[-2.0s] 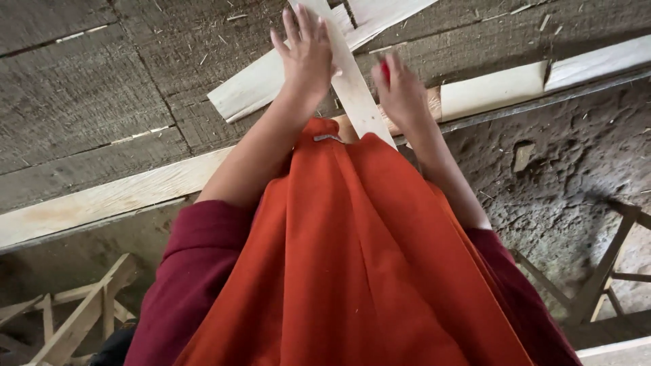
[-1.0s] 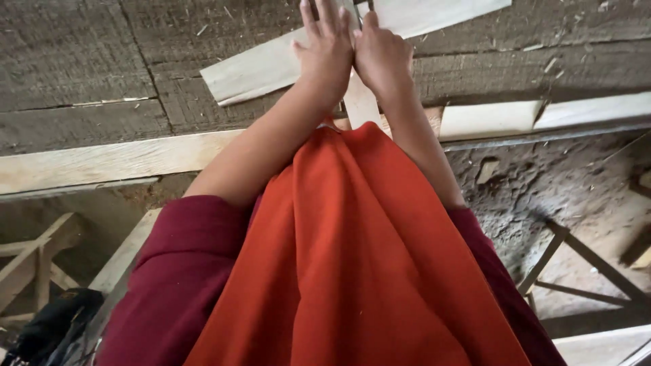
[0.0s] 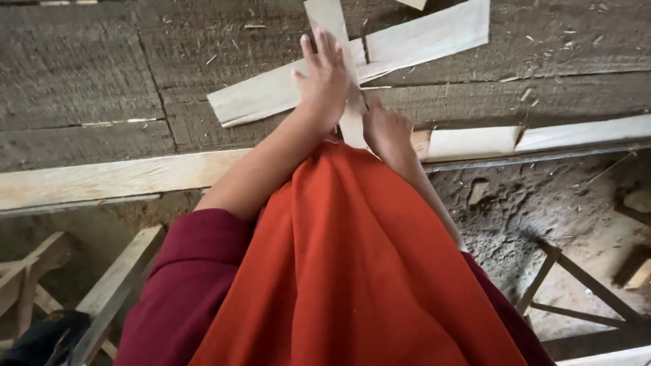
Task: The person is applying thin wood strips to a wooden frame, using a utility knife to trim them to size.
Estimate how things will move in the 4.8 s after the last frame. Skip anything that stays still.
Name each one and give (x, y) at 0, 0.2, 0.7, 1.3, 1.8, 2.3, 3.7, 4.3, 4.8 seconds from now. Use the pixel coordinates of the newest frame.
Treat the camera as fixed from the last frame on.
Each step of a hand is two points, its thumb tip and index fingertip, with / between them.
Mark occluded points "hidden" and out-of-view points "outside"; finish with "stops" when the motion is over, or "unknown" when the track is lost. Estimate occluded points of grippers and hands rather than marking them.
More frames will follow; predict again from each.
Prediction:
red utility knife: (364, 102) (366, 66) (354, 59) (361, 90) (360, 68) (352, 57) (350, 57) (360, 86) (395, 108)
long narrow wooden slat: (348, 97) (348, 100) (347, 106) (348, 106) (350, 107) (347, 107) (348, 111) (348, 110) (352, 106)
left hand: (329, 80)/(338, 47) (320, 90)/(338, 47) (325, 101)/(340, 47) (324, 97)/(339, 48) (326, 97)/(340, 48) (326, 95)/(338, 46) (327, 102)/(339, 49) (321, 103)/(339, 51) (333, 93)/(339, 48)
right hand: (363, 110)/(373, 107) (361, 84)/(374, 77) (349, 66)/(358, 66) (368, 107)/(369, 104) (354, 80)/(366, 74) (352, 69)/(358, 64) (348, 66)/(358, 61) (364, 100)/(366, 99) (397, 105)/(409, 92)

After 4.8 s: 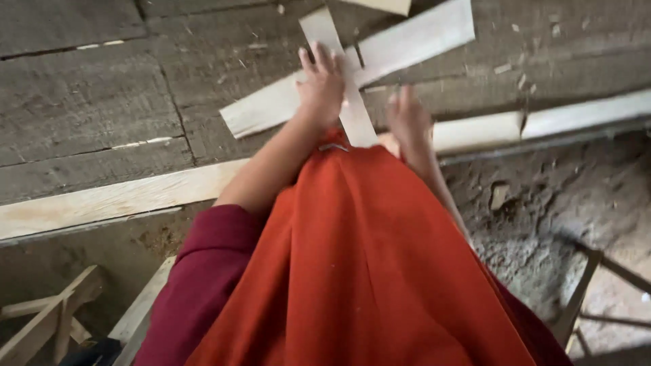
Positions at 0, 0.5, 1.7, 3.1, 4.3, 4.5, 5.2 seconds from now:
red utility knife: (391, 100) (423, 113) stops
long narrow wooden slat: (352, 107) (340, 95) (449, 95) stops
wide pale wood veneer strip: (355, 63) (355, 63) (316, 94) (310, 85) (304, 89) (304, 93) (332, 83)
left hand: (333, 97)/(336, 55) (314, 104)/(316, 51) (296, 100)/(287, 107) (303, 80)/(287, 80) (302, 83)/(291, 96) (300, 85)/(290, 97) (324, 103)/(304, 66)
right hand: (395, 101)/(406, 89) (336, 129)/(355, 91) (331, 90)/(329, 89) (370, 101)/(371, 109) (316, 84)/(328, 79) (315, 84)/(323, 78) (324, 92)/(320, 70)

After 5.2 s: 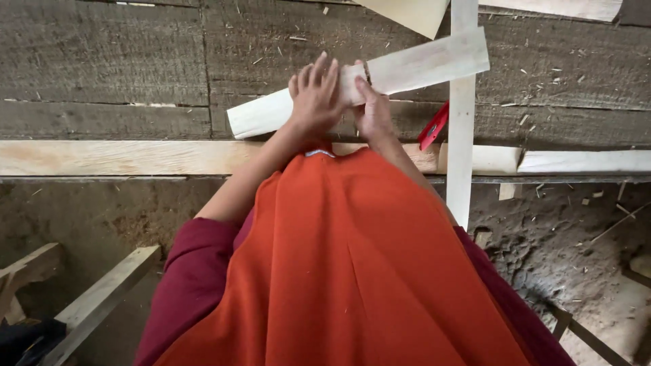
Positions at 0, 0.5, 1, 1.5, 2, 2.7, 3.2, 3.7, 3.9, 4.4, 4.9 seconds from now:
wide pale wood veneer strip: (356, 83) (361, 78) (365, 80) (365, 78) (368, 50) (356, 74) (358, 78) (359, 80) (380, 61) (375, 60) (330, 33)
left hand: (348, 97)/(336, 60) (352, 110)/(342, 73) (349, 115)/(344, 77) (346, 70)/(339, 68) (354, 47)/(347, 47) (357, 75)/(359, 61) (359, 64)/(354, 55) (366, 46)/(356, 40) (391, 75)/(375, 21) (350, 69)/(341, 55) (301, 41)/(303, 36)
right hand: (352, 84)/(351, 65) (350, 77)/(346, 64) (350, 82)/(347, 79) (350, 97)/(377, 62) (357, 80)/(407, 29) (363, 94)/(373, 56) (377, 94)/(383, 70) (359, 85)/(383, 44) (404, 70)/(403, 38) (404, 39)/(392, 32) (382, 74)/(376, 80)

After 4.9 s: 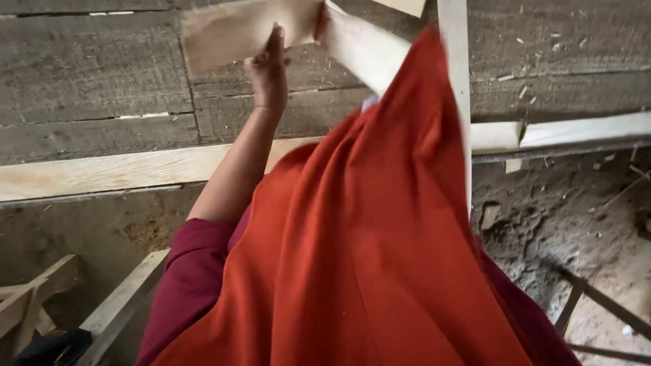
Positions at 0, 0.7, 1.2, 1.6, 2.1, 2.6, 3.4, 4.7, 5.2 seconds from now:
red utility knife: hidden hidden (492, 94) (380, 119) (389, 56) (380, 59) (332, 59) (343, 58) (329, 54)
wide pale wood veneer strip: (315, 25) (346, 74) (331, 66) (317, 55) (327, 58) (322, 60) (322, 58) (324, 53) (319, 56)
left hand: (287, 38)/(287, 32) (318, 57)/(323, 71) (298, 55)/(299, 83) (285, 51)/(288, 52) (286, 63)/(299, 79) (308, 73)/(317, 44) (314, 75)/(313, 36) (322, 70)/(314, 32) (319, 72)/(313, 35)
right hand: (374, 62)/(369, 68) (427, 91)/(420, 86) (497, 98)/(509, 62) (388, 127)/(383, 90) (382, 74)/(388, 59) (376, 79)/(383, 47) (334, 82)/(336, 44) (345, 87)/(348, 50) (333, 83)/(333, 43)

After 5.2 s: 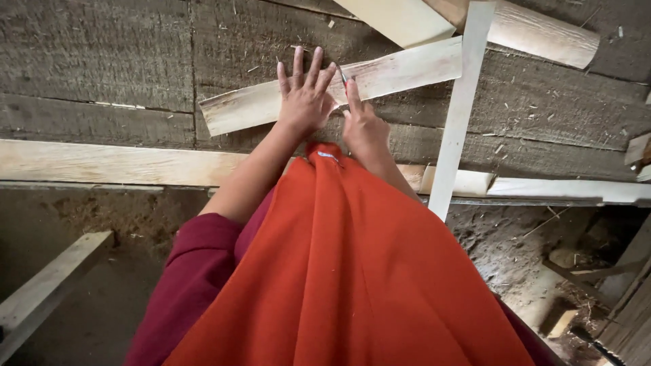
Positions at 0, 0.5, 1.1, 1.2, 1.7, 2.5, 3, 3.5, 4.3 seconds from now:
red utility knife: (346, 86) (351, 106) (348, 90) (348, 89) (347, 90) (360, 100) (347, 87) (346, 92) (404, 85)
wide pale wood veneer strip: (336, 85) (338, 86) (337, 87) (338, 87) (336, 87) (337, 90) (337, 86) (337, 85) (341, 60)
left hand: (332, 101)/(334, 64) (335, 99)/(333, 63) (334, 102)/(335, 63) (333, 102)/(335, 64) (335, 101)/(335, 65) (336, 98)/(336, 62) (335, 99)/(336, 61) (334, 98)/(336, 62) (341, 105)/(350, 82)
right hand: (345, 114)/(354, 79) (349, 138)/(357, 105) (349, 116)/(358, 81) (349, 115)/(358, 78) (348, 117)/(357, 79) (358, 130)/(363, 101) (352, 113)/(360, 74) (349, 121)/(356, 81) (377, 104)/(390, 96)

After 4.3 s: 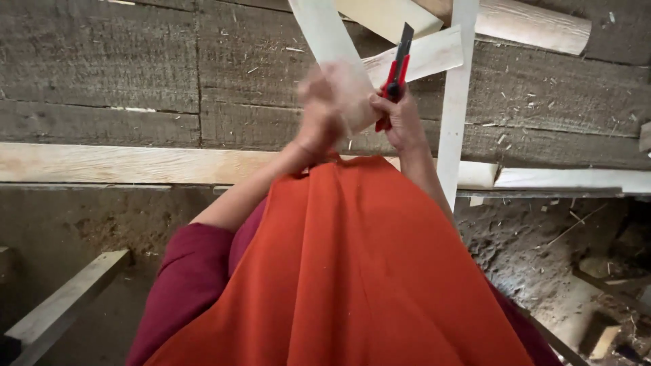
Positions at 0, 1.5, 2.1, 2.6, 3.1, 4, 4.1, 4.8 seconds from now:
red utility knife: (396, 76) (343, 84) (330, 66) (333, 50) (331, 69) (341, 91) (335, 86) (322, 78)
wide pale wood veneer strip: (332, 51) (263, 94) (255, 90) (268, 80) stops
left hand: (335, 94)/(341, 70) (311, 89)/(323, 93) (299, 74)/(309, 79) (308, 90)/(305, 56) (311, 89)/(309, 54) (309, 91)/(306, 55) (312, 94)/(306, 54) (322, 85)/(308, 49)
right hand: (371, 96)/(384, 89) (324, 100)/(330, 103) (315, 81)/(319, 82) (327, 66)/(338, 61) (320, 78)/(331, 70) (340, 92)/(343, 87) (336, 92)/(339, 85) (318, 83)/(327, 79)

